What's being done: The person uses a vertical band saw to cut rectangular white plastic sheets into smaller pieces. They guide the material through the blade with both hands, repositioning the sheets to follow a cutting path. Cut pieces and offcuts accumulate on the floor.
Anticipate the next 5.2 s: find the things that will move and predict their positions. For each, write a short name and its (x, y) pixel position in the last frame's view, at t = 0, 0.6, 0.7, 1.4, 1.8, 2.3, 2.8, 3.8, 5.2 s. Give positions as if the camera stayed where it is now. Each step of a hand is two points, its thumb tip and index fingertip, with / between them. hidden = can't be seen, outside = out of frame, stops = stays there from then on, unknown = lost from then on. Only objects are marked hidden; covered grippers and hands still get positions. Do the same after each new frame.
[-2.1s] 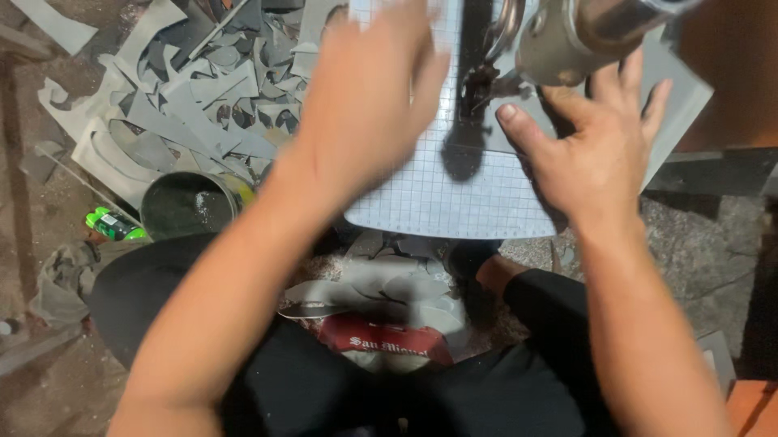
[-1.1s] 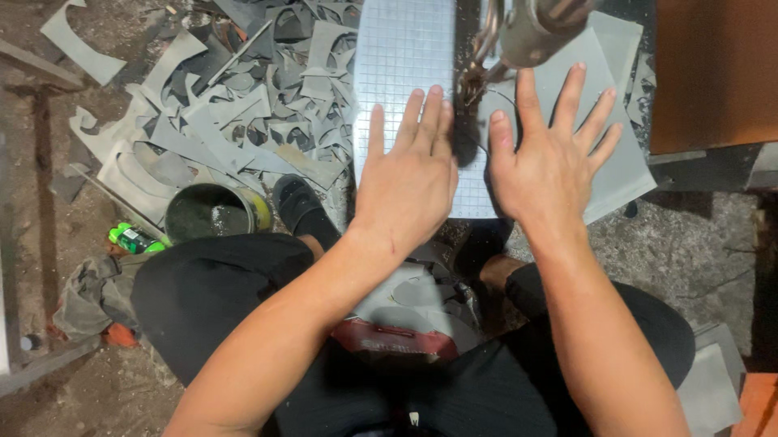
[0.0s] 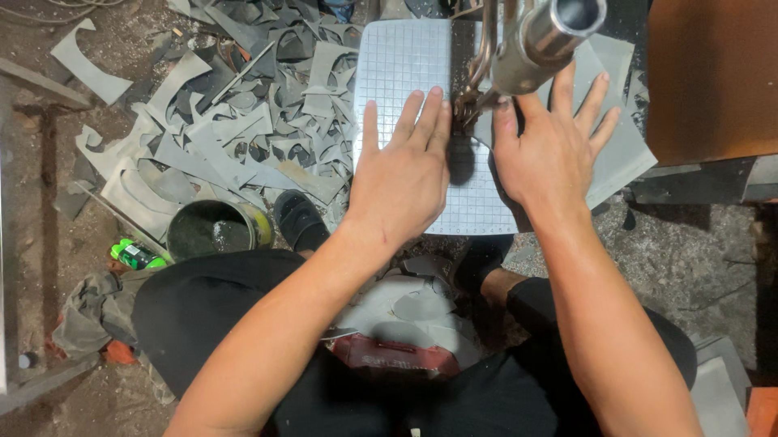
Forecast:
grey-white plastic sheet with curved cuts: (571, 127) (446, 43) (420, 66) (412, 121) (414, 116) (417, 116) (417, 109) (421, 100) (409, 112)
oblong grey plastic cut piece: hidden (521, 206) (502, 276) hidden hidden hidden hidden hidden hidden
left hand: (438, 164)/(438, 105) (418, 178)/(396, 130) (425, 224)/(413, 183) (448, 211)/(409, 116) (453, 201)/(431, 86) (458, 197)/(434, 82) (461, 188)/(436, 68) (466, 173)/(439, 52) (451, 185)/(432, 67)
right hand: (500, 106)/(506, 82) (517, 172)/(527, 163) (513, 225)/(523, 212) (510, 206)/(522, 190) (496, 203)/(510, 178) (500, 204)/(511, 180) (496, 189)/(510, 169) (496, 174)/(511, 155) (520, 121)/(523, 112)

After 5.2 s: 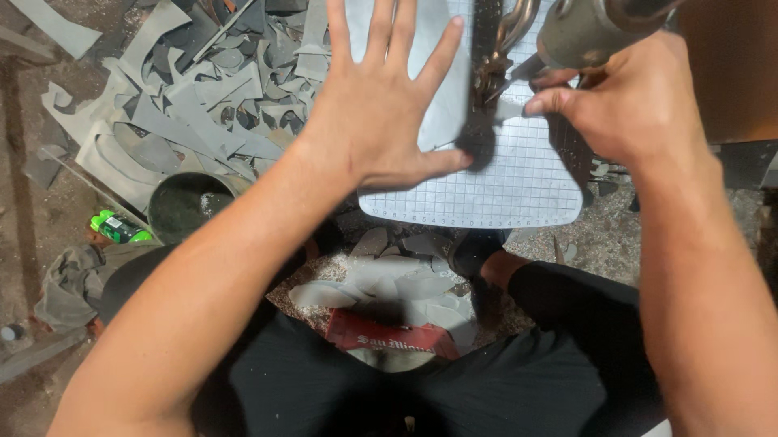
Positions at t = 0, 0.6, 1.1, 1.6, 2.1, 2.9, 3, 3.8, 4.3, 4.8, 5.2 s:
grey-white plastic sheet with curved cuts: (419, 73) (381, 66) (378, 63) (378, 58) (367, 53) (423, 199) (427, 208) (444, 203) (449, 203) (449, 200) (454, 196)
left hand: (463, 160)/(449, 19) (487, 146)/(420, 19) (490, 141)/(421, 7) (491, 132)/outside (513, 151)/outside (431, 225)/(402, 147) (420, 254)/(399, 170) (438, 262)/(430, 193) (439, 260)/(432, 191) (437, 251)/(433, 187) (430, 241)/(437, 186)
right hand: (545, 88)/(549, 77) (533, 48)/(561, 35) (548, 33)/(549, 23) (565, 32)/(567, 22) outside (502, 220)/(489, 178) (517, 214)/(493, 174) (538, 202)/(500, 166) (539, 199)/(503, 166) (540, 197)/(504, 162) (542, 189)/(506, 158)

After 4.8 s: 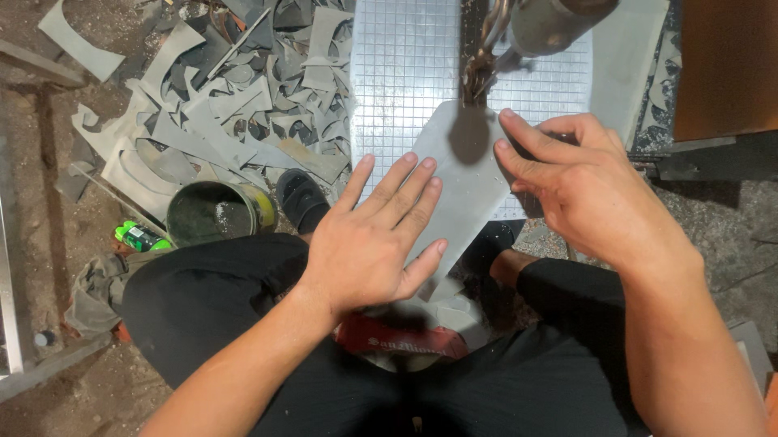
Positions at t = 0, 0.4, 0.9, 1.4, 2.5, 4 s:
grey-white plastic sheet with curved cuts: (447, 192) (452, 188) (456, 181) (461, 174) (461, 148) (471, 124)
left hand: (437, 240)/(431, 179) (430, 231)/(435, 178) (428, 226)/(436, 173) (433, 216)/(436, 162) (432, 189)/(436, 133) (496, 166)/(443, 92)
right hand: (536, 186)/(498, 154) (536, 179)/(500, 150) (496, 212)/(512, 177) (490, 202)/(508, 164) (490, 165)/(507, 134) (511, 119)/(516, 83)

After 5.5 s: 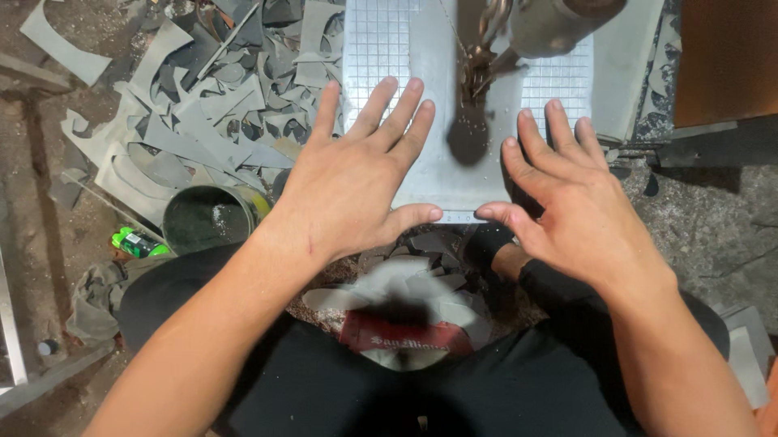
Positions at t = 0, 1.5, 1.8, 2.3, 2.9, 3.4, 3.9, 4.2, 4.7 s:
grey-white plastic sheet with curved cuts: (462, 109) (454, 88) (455, 73) (451, 58) (429, 56) (410, 48) (395, 52) stops
left hand: (435, 217)/(422, 102) (451, 185)/(428, 68) (453, 176)/(430, 58) (455, 172)/(429, 52) (470, 162)/(419, 48) (436, 159)/(439, 56) (423, 151)/(440, 59) (418, 156)/(442, 62) (421, 152)/(442, 65)
right hand: (498, 212)/(510, 147) (502, 178)/(508, 107) (502, 167)/(513, 97) (498, 161)/(512, 93) (513, 130)/(515, 96) (526, 102)/(519, 84) (512, 77)/(512, 24) (536, 50)/(518, 10) (550, 49)/outside

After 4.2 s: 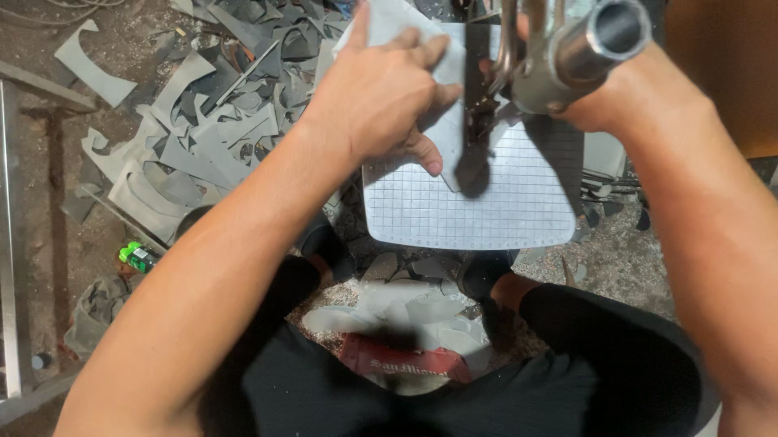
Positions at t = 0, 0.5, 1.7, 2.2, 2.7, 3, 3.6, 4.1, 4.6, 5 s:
grey-white plastic sheet with curved cuts: (413, 85) (412, 84) (395, 105) (390, 152) (401, 150) (400, 144) (400, 139) (400, 140) (407, 135) (417, 136)
left hand: (432, 176)/(457, 93) (434, 173)/(456, 96) (457, 163)/(434, 71) (442, 201)/(438, 154) (460, 185)/(459, 141) (462, 175)/(462, 130) (460, 165)/(465, 122) (461, 155)/(465, 112) (464, 135)/(466, 87) (379, 152)/(346, 138)
right hand: (541, 87)/(525, 52) (553, 87)/(525, 43) (484, 200)/(487, 179) (504, 176)/(505, 168) (523, 158)/(510, 146) (520, 144)/(510, 132) (521, 130)/(517, 121) (525, 128)/(513, 114) (534, 119)/(522, 110) (437, 260)/(450, 188)

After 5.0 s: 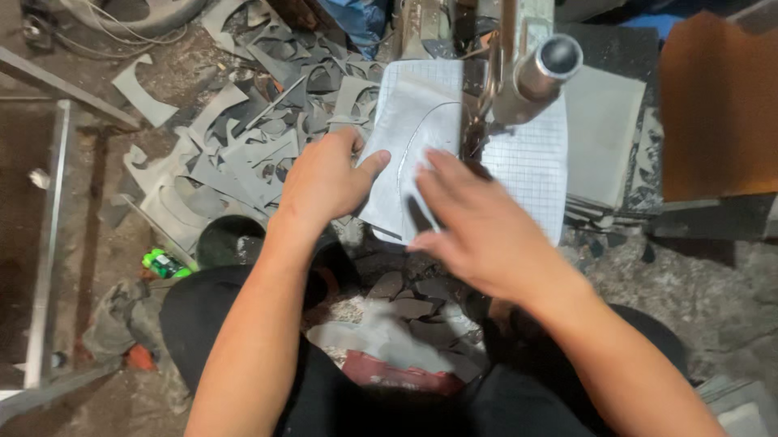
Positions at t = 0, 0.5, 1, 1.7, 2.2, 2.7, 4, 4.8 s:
grey-white plastic sheet with curved cuts: (407, 140) (317, 57) hidden hidden hidden hidden hidden hidden
rectangular grey-white plastic sheet: (602, 134) (602, 134) (602, 134) (440, 166) (748, 240) (423, 308) (352, 229) (355, 177)
left hand: (377, 156)/(351, 146) (272, 75)/(275, 81) (251, 278)/(271, 287) (425, 208)/(421, 205) (539, 330)/(545, 269) (334, 357)/(346, 333) (254, 300)/(242, 281) (243, 225)/(242, 213)
right hand: (421, 234)/(432, 177) (541, 327)/(522, 264) (506, 130)/(523, 99) (480, 201)/(479, 200) (751, 200)/(717, 194) (461, 266)/(465, 212) (526, 241)/(504, 215) (509, 230)/(490, 210)

